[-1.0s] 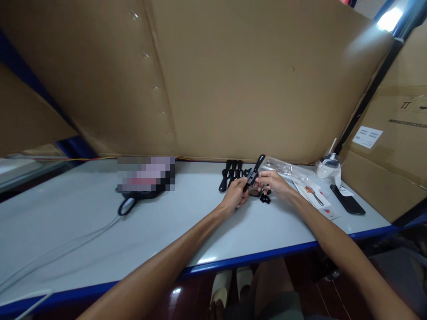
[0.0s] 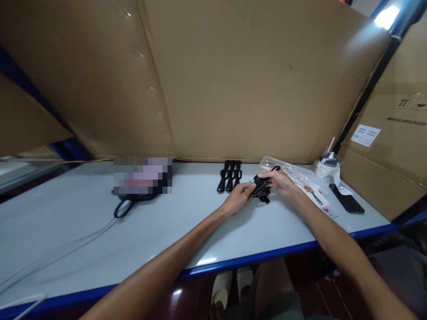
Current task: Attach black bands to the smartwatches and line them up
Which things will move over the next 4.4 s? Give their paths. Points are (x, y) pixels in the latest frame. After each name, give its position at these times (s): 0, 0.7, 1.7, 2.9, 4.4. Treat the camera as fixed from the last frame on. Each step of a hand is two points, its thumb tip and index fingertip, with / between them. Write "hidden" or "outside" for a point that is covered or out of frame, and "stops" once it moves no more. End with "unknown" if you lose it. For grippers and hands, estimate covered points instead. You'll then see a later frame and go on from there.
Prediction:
black band: (261, 182) (211, 166) (220, 174) (216, 172) (177, 167)
black band: (223, 175) (223, 175) (223, 175) (221, 165) hidden
black band: (231, 175) (231, 175) (231, 175) (228, 164) hidden
black band: (238, 173) (238, 173) (238, 173) (237, 176) (201, 177)
left hand: (259, 184)/(253, 195) (209, 170)/(211, 176) (214, 173)/(213, 179) (242, 172)/(240, 164) (208, 173)/(208, 163)
right hand: (258, 174)/(260, 174) (267, 170)/(270, 172) (267, 180)/(267, 182) stops

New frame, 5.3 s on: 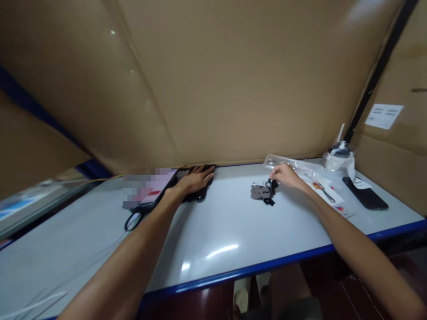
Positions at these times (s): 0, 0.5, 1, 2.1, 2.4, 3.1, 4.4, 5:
black band: (180, 176) (181, 185) stops
black band: (206, 183) (206, 181) (206, 181) (206, 181) (206, 181) (206, 181) (206, 181) (209, 172)
gray metal watch plate: (258, 192) (265, 192) (249, 184) (252, 190) (250, 181) hidden hidden (247, 187)
small black clasp: (269, 202) (269, 202) (268, 196) (267, 193) (265, 192) hidden hidden (266, 189)
left hand: (211, 173)/(212, 166) (268, 195)/(270, 181) (250, 186)/(246, 180) (259, 192)/(261, 178) (251, 186)/(254, 177) (248, 188)/(257, 185) (254, 185)/(254, 175) (220, 181)/(213, 177)
right hand: (272, 177)/(270, 179) (277, 179)/(276, 180) (272, 201)/(268, 188) (270, 184)/(265, 174) (265, 191)/(262, 184) (280, 177)/(274, 172) (270, 179)/(265, 177) (270, 177)/(266, 176)

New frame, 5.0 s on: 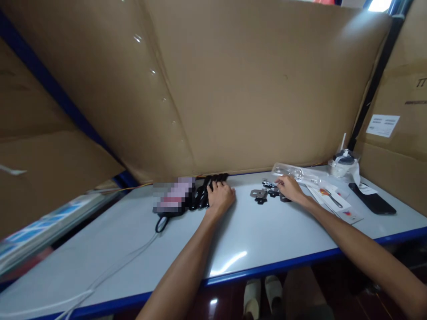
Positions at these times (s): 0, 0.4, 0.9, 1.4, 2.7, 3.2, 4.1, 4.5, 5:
black band: (223, 180) (235, 183) (241, 187) (240, 185) (243, 178) (251, 178) (253, 181) (256, 184) (257, 183)
gray metal watch plate: (285, 198) (285, 198) (285, 198) hidden (290, 199) (277, 184) (276, 177) (269, 186) (265, 187)
left hand: (232, 189)/(225, 185) (235, 191)/(237, 187) (238, 190)/(238, 193) (242, 185)/(244, 185) (243, 176)/(244, 183) (252, 177)/(250, 187) (253, 180)/(253, 189) (256, 184)/(259, 191) (258, 181)/(258, 191)
right hand: (278, 185)/(274, 184) (280, 182)/(275, 181) (279, 184)/(275, 183) (269, 196)/(264, 192) (290, 206)/(288, 196) (271, 183)/(279, 188) (276, 171)/(275, 176) (268, 181)/(275, 184) (267, 181)/(273, 185)

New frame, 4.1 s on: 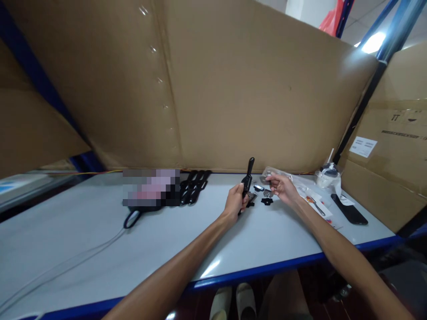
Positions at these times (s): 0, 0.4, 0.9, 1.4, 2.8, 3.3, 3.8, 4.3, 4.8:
black band: (247, 182) (250, 185) (251, 184) (255, 186) (247, 185) (258, 188) stops
gray metal watch plate: (270, 180) (261, 188) (257, 189) (254, 188) (246, 184) hidden hidden hidden hidden
small black clasp: (267, 201) (267, 201) (267, 201) (267, 201) (267, 194) (258, 189) stops
left hand: (245, 181)/(244, 191) (248, 185)/(250, 193) (250, 182)/(249, 193) (254, 183)/(254, 196) (250, 186)/(246, 192) (256, 191)/(253, 197) (259, 190)/(256, 197) stops
right hand: (270, 175)/(267, 179) (261, 184)/(267, 187) (260, 183)/(265, 188) (258, 185)/(260, 191) (265, 195)/(268, 196) (257, 186)/(265, 189) (254, 187)/(257, 193) (257, 184)/(261, 192) (256, 184)/(260, 192)

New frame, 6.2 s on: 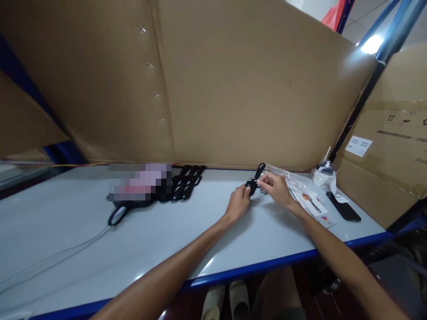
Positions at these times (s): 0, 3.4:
right hand: (257, 181)/(261, 185) (260, 185)/(251, 182)

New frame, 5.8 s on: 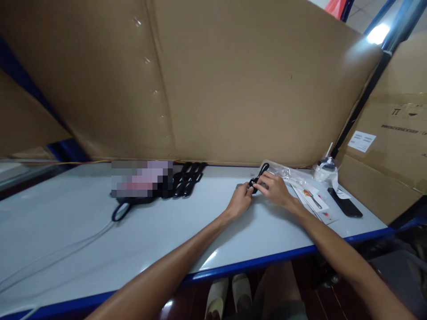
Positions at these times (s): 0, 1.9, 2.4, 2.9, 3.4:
right hand: (255, 184)/(255, 187) (255, 182)/(253, 188) (253, 183)/(254, 192) (262, 173)/(261, 181) (256, 183)/(257, 183)

